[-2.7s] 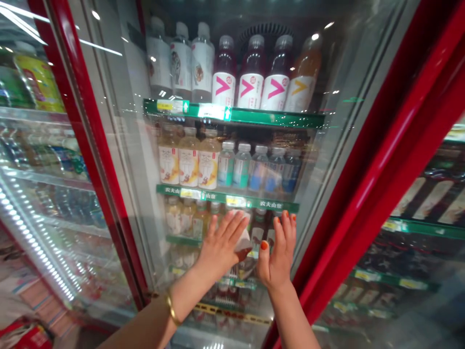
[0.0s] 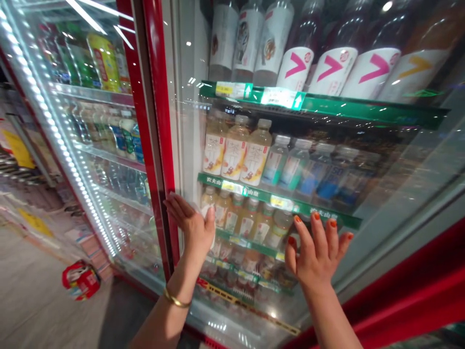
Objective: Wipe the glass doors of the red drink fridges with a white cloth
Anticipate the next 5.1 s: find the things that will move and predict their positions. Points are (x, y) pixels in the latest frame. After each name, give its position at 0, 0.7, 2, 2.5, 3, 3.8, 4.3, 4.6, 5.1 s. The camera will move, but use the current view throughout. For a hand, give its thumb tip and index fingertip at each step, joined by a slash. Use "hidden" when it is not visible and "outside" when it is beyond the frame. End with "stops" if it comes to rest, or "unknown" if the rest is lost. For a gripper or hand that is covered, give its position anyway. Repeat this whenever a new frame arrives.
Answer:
white cloth: (207, 225) (303, 243) (275, 227) (237, 253) (243, 245) (280, 238) (262, 237) (219, 211) (217, 205)
left hand: (216, 211)/(182, 196) (298, 243)/(297, 216) (285, 242)/(294, 215) (251, 241)/(235, 220) (247, 240)/(226, 226) (290, 248)/(280, 223) (272, 251)/(272, 226) (246, 229)/(221, 196) (239, 222)/(209, 190)
right hand: (290, 238)/(294, 220) (310, 266)/(333, 251) (395, 318)/(404, 266) (337, 282)/(352, 255) (309, 264)/(328, 246) (306, 261)/(322, 244) (309, 261)/(324, 244) stops

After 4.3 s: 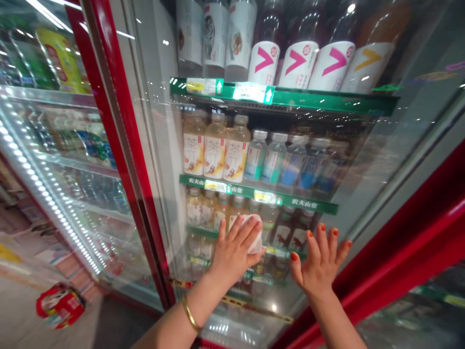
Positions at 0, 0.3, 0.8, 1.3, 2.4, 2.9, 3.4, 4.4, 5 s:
white cloth: (248, 233) (202, 212) (200, 206) (211, 223) (291, 210) hidden hidden (222, 252) (221, 286)
left hand: (259, 245)/(256, 220) (232, 227)/(202, 196) (225, 220)/(189, 190) (218, 217)/(193, 197) (284, 237)/(297, 207) (305, 248)/(342, 233) (307, 254)/(328, 235) (232, 256)/(208, 239) (228, 283)/(221, 273)
right hand: (294, 250)/(305, 232) (297, 251)/(308, 233) (297, 249)/(307, 231) (255, 227)/(256, 207) (296, 239)/(316, 220) (320, 251)/(349, 233) (317, 267)/(343, 247) (257, 262)/(263, 250) (254, 294)/(254, 291)

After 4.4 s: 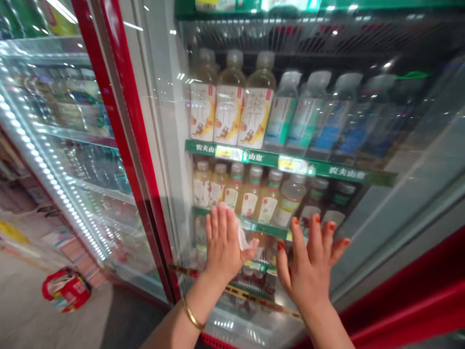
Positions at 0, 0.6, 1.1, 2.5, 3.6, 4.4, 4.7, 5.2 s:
white cloth: (235, 231) (230, 273) (219, 269) (200, 292) (209, 282) (245, 284) (257, 306) (272, 304)
left hand: (246, 237)/(219, 212) (238, 271)/(232, 257) (230, 271)/(220, 258) (211, 277)/(187, 265) (219, 275)/(191, 264) (262, 290)/(246, 278) (266, 306)/(272, 297) (280, 313)/(289, 303)
right hand: (280, 244)/(294, 225) (272, 286)/(275, 281) (288, 289)/(296, 290) (277, 287)/(286, 290) (269, 295)/(277, 302) (286, 318)/(300, 318) (293, 320)/(308, 323) (295, 329)/(305, 327)

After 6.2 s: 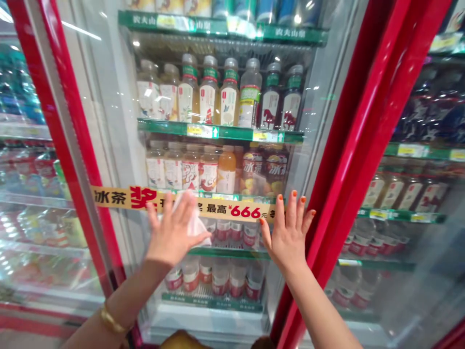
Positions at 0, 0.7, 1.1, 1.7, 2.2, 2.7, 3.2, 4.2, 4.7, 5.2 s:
white cloth: (190, 218) (156, 211) (154, 222) (136, 226) (130, 221) (111, 211) (109, 201) (158, 212) (174, 206) (195, 213)
left hand: (210, 225)/(194, 193) (184, 211)/(158, 182) (165, 224)/(147, 198) (153, 229)/(127, 211) (158, 229)/(149, 207) (150, 210)/(139, 189) (143, 211)/(137, 186) (182, 221)/(178, 197) (197, 220)/(190, 195) (214, 228)/(214, 203)
right hand: (260, 218)/(277, 197) (221, 218)/(223, 195) (202, 219)/(199, 197) (201, 220)/(201, 197) (201, 220)/(199, 197) (174, 215)/(166, 187) (168, 218)/(160, 195) (191, 217)/(184, 191) (210, 222)/(212, 199) (228, 220)/(236, 201)

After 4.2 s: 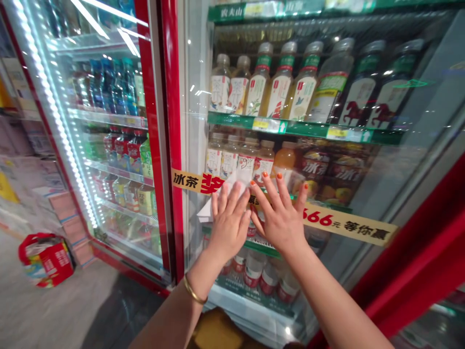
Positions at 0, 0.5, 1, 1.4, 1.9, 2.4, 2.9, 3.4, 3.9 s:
white cloth: (222, 198) (237, 195) (256, 205) (262, 189) (281, 198) (303, 205) (308, 212) (284, 226) (270, 228)
left hand: (241, 210)/(242, 187) (255, 212)/(254, 187) (271, 224)/(279, 199) (275, 212)/(283, 188) (293, 225)/(309, 200) (315, 227)/(339, 206) (327, 239)/(348, 227) (308, 252)/(328, 244) (274, 242)/(291, 225)
right hand: (252, 208)/(253, 183) (269, 217)/(282, 195) (287, 219)/(308, 201) (290, 222)/(310, 202) (327, 223)/(362, 206) (328, 226)/(360, 209) (342, 239)/(377, 219) (339, 238)/(367, 216) (326, 231)/(348, 213)

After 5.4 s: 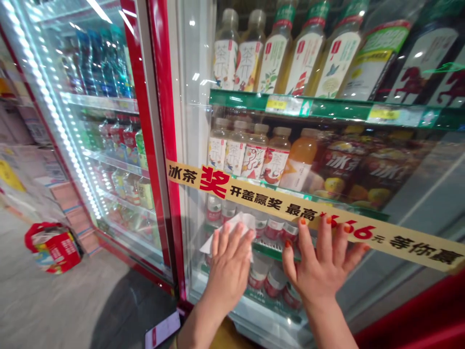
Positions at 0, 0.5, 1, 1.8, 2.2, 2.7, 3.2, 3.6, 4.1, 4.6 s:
white cloth: (230, 236) (236, 236) (244, 236) (277, 207) (262, 189) (294, 204) (309, 206) (293, 200) (263, 200) (213, 205)
left hand: (242, 249)/(249, 227) (251, 251)/(254, 226) (258, 252)/(270, 231) (288, 239)/(306, 214) (281, 221)/(299, 196) (313, 237)/(337, 213) (327, 240)/(355, 214) (313, 237)/(340, 213) (281, 233)/(297, 207) (234, 227)/(223, 204)
right hand: (287, 241)/(301, 223) (286, 242)/(301, 224) (287, 243)/(301, 225) (309, 255)/(336, 241) (354, 254)/(395, 239) (342, 248)/(390, 235) (354, 254)/(414, 244) (365, 270)/(432, 257) (368, 276)/(414, 255) (360, 265)/(379, 243)

